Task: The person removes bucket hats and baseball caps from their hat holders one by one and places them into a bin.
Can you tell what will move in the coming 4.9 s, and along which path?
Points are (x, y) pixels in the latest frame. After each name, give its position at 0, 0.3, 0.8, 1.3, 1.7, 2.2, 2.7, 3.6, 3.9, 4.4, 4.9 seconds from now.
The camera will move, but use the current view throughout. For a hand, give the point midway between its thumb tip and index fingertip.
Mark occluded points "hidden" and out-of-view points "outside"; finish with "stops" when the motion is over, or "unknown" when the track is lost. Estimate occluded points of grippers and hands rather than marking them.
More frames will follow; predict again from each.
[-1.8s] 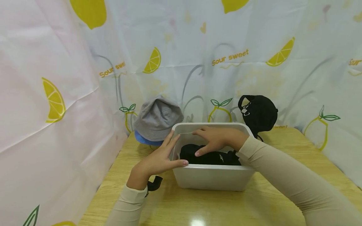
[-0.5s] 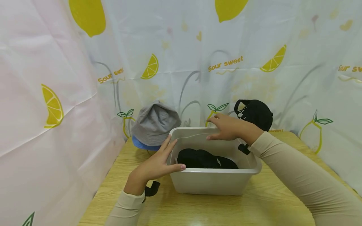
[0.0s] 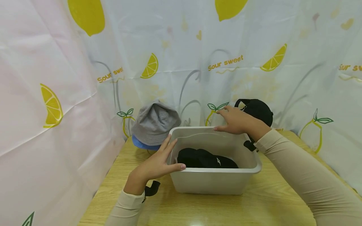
right hand: (213, 121) (215, 118) (221, 112) (229, 109) (234, 109) (239, 108) (244, 108) (251, 109) (255, 111) (257, 113) (257, 115)

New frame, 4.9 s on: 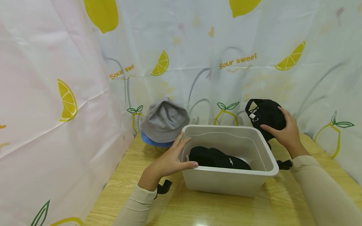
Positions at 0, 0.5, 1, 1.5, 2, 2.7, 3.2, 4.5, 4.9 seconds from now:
black baseball cap with silver buckle: (268, 116) (268, 116) (268, 116) (277, 114) (282, 110) (287, 109) (294, 107) (298, 105) (282, 104)
right hand: (269, 116) (272, 116) (275, 115) (283, 110) (288, 107) (293, 109) (302, 107) (309, 106) (293, 97)

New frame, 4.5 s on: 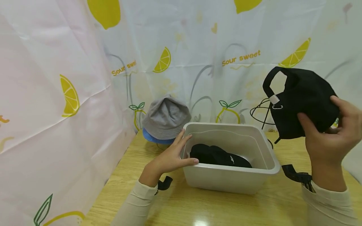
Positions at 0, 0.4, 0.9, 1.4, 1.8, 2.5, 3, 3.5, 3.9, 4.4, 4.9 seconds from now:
black baseball cap with silver buckle: (304, 102) (285, 100) (259, 103) (241, 111) (228, 122) (221, 137) (217, 144) (213, 148) (211, 150) (211, 151) (209, 152)
right hand: (313, 105) (297, 95) (270, 97) (249, 105) (233, 116) (219, 132) (213, 137) (210, 143) (210, 147) (212, 151) (211, 153)

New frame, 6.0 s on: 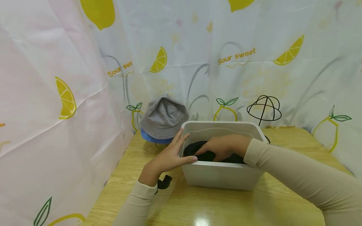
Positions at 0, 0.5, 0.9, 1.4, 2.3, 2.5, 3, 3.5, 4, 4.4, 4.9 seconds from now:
black baseball cap with silver buckle: (203, 153) (201, 151) (211, 152) stops
right hand: (201, 161) (199, 164) (204, 151) (230, 139) (248, 140) stops

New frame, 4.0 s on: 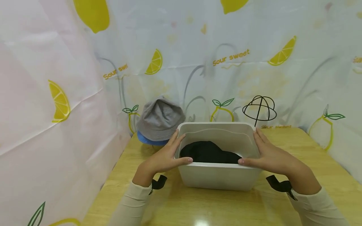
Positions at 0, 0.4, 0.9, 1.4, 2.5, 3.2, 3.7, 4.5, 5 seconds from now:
gray bucket hat: (160, 119) (160, 119) (160, 119) (160, 119) (160, 119) (166, 120) (166, 120) (167, 113) (168, 106)
left hand: (185, 146) (183, 144) (168, 124) (162, 110) (162, 104) (160, 106) (158, 104) (153, 95) (152, 88)

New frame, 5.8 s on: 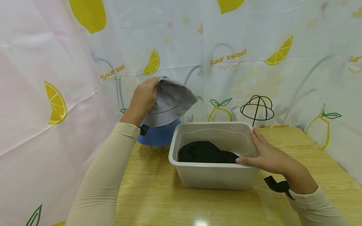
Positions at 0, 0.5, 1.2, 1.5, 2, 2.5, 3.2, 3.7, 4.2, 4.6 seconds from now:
gray bucket hat: (169, 101) (177, 100) (188, 102) (196, 105) (206, 112) (213, 116) (214, 126) (213, 132) (214, 136) (214, 139)
left hand: (156, 80) (165, 77) (176, 78) (183, 81) (193, 86) (198, 91) (204, 100) (206, 107) (210, 111) (212, 117)

